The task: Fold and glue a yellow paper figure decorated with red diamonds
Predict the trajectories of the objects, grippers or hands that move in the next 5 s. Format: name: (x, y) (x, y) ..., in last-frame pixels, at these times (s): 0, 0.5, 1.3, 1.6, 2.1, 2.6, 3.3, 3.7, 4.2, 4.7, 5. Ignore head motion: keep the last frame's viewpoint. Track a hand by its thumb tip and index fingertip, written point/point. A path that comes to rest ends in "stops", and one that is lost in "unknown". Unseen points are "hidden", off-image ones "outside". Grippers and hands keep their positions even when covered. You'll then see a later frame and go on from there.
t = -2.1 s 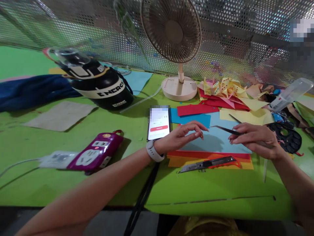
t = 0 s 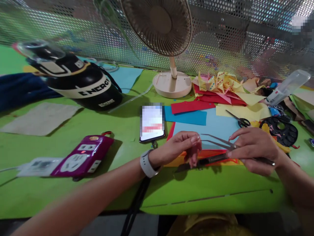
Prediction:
metal tweezers: (231, 146) (225, 149) (241, 107) (238, 106) (228, 111) (228, 110) (230, 102) stops
light blue paper sheet: (211, 128) (211, 128) (211, 128) (211, 128) (211, 128) (211, 128) (209, 121) (209, 123) (206, 121) (220, 91) (225, 95)
pink paper sheet: hidden hidden hidden hidden hidden hidden hidden hidden hidden (247, 104) (268, 97)
smartphone with lanyard: (152, 123) (152, 123) (152, 123) (152, 123) (152, 123) (135, 111) (141, 95) stops
teal blue paper strip: (185, 117) (185, 117) (185, 117) (185, 117) (185, 117) (185, 117) (171, 110) (170, 107) (170, 93) (171, 88) (170, 91)
red paper strip: (193, 106) (193, 106) (193, 106) (193, 106) (193, 106) (193, 106) (193, 106) (193, 106) (193, 106) (180, 93) (175, 89)
left hand: (201, 139)/(200, 154) (198, 139)/(204, 154) (206, 154)/(211, 151) (199, 151)/(203, 125) (184, 143)/(181, 119) (174, 136)/(167, 113) (196, 145)/(198, 122) (196, 139)/(197, 117) (191, 116)/(190, 100) (178, 88)/(187, 94) (174, 85)/(188, 94)
right hand: (243, 160)/(228, 163) (233, 172)/(221, 166) (251, 134)/(239, 131) (244, 122)/(235, 118) (231, 122)/(226, 120) (233, 121)/(227, 119) (224, 139)/(219, 125) (222, 147)/(218, 134) (227, 138)/(217, 133) (263, 96)/(257, 93) (275, 93)/(272, 86)

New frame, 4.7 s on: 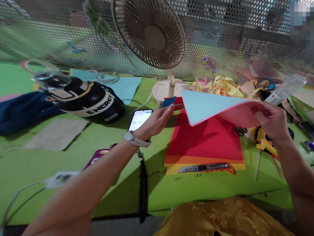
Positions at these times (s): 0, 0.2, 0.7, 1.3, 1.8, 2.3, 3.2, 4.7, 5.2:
light blue paper sheet: (213, 105) (218, 112) (197, 124) (196, 134) (198, 132) (199, 132) (215, 138) (204, 132) (204, 128)
pink paper sheet: (240, 116) (257, 114) (233, 131) (214, 144) (201, 154) (191, 141) stops
teal blue paper strip: (168, 102) (167, 106) (164, 113) (161, 119) stops
red paper strip: (178, 103) (172, 102) (180, 108) (186, 112) stops
left hand: (174, 104)/(184, 105) (170, 105)/(185, 106) (174, 110)/(179, 107) (178, 126)/(179, 119) (177, 125)/(177, 121) (206, 162)/(207, 148) (193, 156)/(204, 148) (191, 156)/(204, 149) (198, 155)/(204, 141)
right hand: (256, 107)/(251, 103) (266, 107)/(263, 100) (240, 133)/(226, 126) (222, 154)/(216, 143) (229, 148)/(223, 148) (220, 151)/(221, 153) (242, 154)/(232, 153) (219, 152)/(214, 145) (220, 151)/(214, 143)

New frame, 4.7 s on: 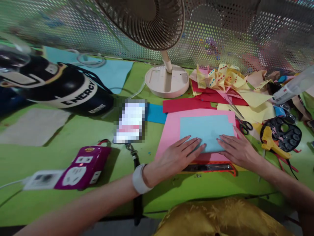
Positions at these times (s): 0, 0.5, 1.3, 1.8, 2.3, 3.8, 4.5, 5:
left hand: (191, 154)/(205, 148) (199, 154)/(205, 139) (205, 164)/(208, 140) (204, 164)/(208, 140) (202, 164)/(206, 141) (183, 174)/(193, 147) (217, 152)/(205, 157) (214, 152)/(197, 159)
right hand: (221, 152)/(216, 144) (223, 150)/(216, 142) (223, 151)/(221, 142) (223, 150)/(220, 142) (221, 151)/(219, 142) (232, 171)/(231, 148) (210, 151)/(222, 149) (222, 152)/(233, 149)

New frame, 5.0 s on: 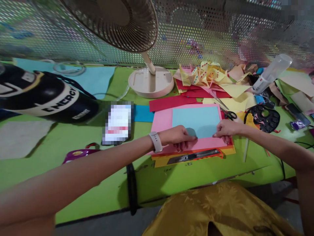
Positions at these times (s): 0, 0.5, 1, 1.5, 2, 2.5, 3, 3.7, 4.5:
light blue paper sheet: (196, 122) (197, 123) (200, 123) (197, 124) (196, 125) (196, 125) (193, 127) (186, 127) (175, 117)
orange utility knife: (195, 156) (195, 156) (199, 157) (234, 113) (235, 116) (235, 116) (229, 125) (218, 126) (212, 119)
left hand: (202, 141)/(187, 150) (172, 139)/(157, 146) (198, 130)/(193, 106) (188, 136)/(190, 119) (190, 142)/(193, 125) (190, 142)/(193, 126) (190, 144)/(191, 127) (189, 144)/(194, 126) (172, 127)/(179, 113)
right hand: (210, 141)/(220, 137) (217, 134)/(225, 136) (209, 161)/(207, 152) (235, 119)/(235, 116) (239, 120)/(238, 117) (239, 121)/(238, 118) (232, 127)/(228, 123) (224, 129)/(220, 125) (215, 122)/(213, 119)

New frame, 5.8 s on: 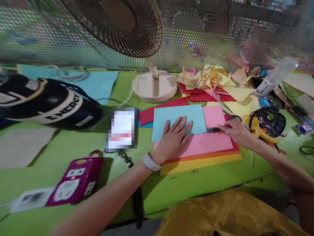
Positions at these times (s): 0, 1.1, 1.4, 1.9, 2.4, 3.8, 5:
light blue paper sheet: (180, 121) (179, 121) (179, 121) (179, 120) (179, 120) (185, 118) (187, 118)
orange utility knife: (218, 130) (215, 134) (214, 133) (213, 135) (211, 135) (220, 125) (211, 130)
right hand: (226, 130)/(217, 127) (226, 137)/(216, 130) (224, 136)/(213, 130) (224, 137)/(213, 132) (221, 138)/(210, 132) (228, 129)/(220, 123) (220, 132)/(211, 128)

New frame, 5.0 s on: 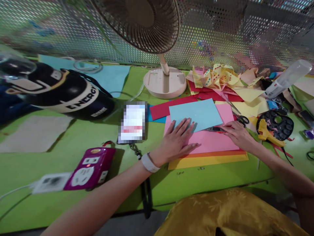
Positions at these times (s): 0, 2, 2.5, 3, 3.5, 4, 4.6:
orange utility knife: (218, 129) (206, 132) (205, 135) (199, 141) (193, 148) (237, 109) hidden
left hand: (196, 145)/(197, 123) (176, 128)/(186, 120) (176, 129)/(185, 121) (176, 128)/(186, 120) (175, 129)/(185, 121) (191, 138)/(192, 122) (190, 138)/(193, 124)
right hand: (227, 132)/(218, 127) (215, 135)/(206, 129) (213, 137)/(204, 132) unknown

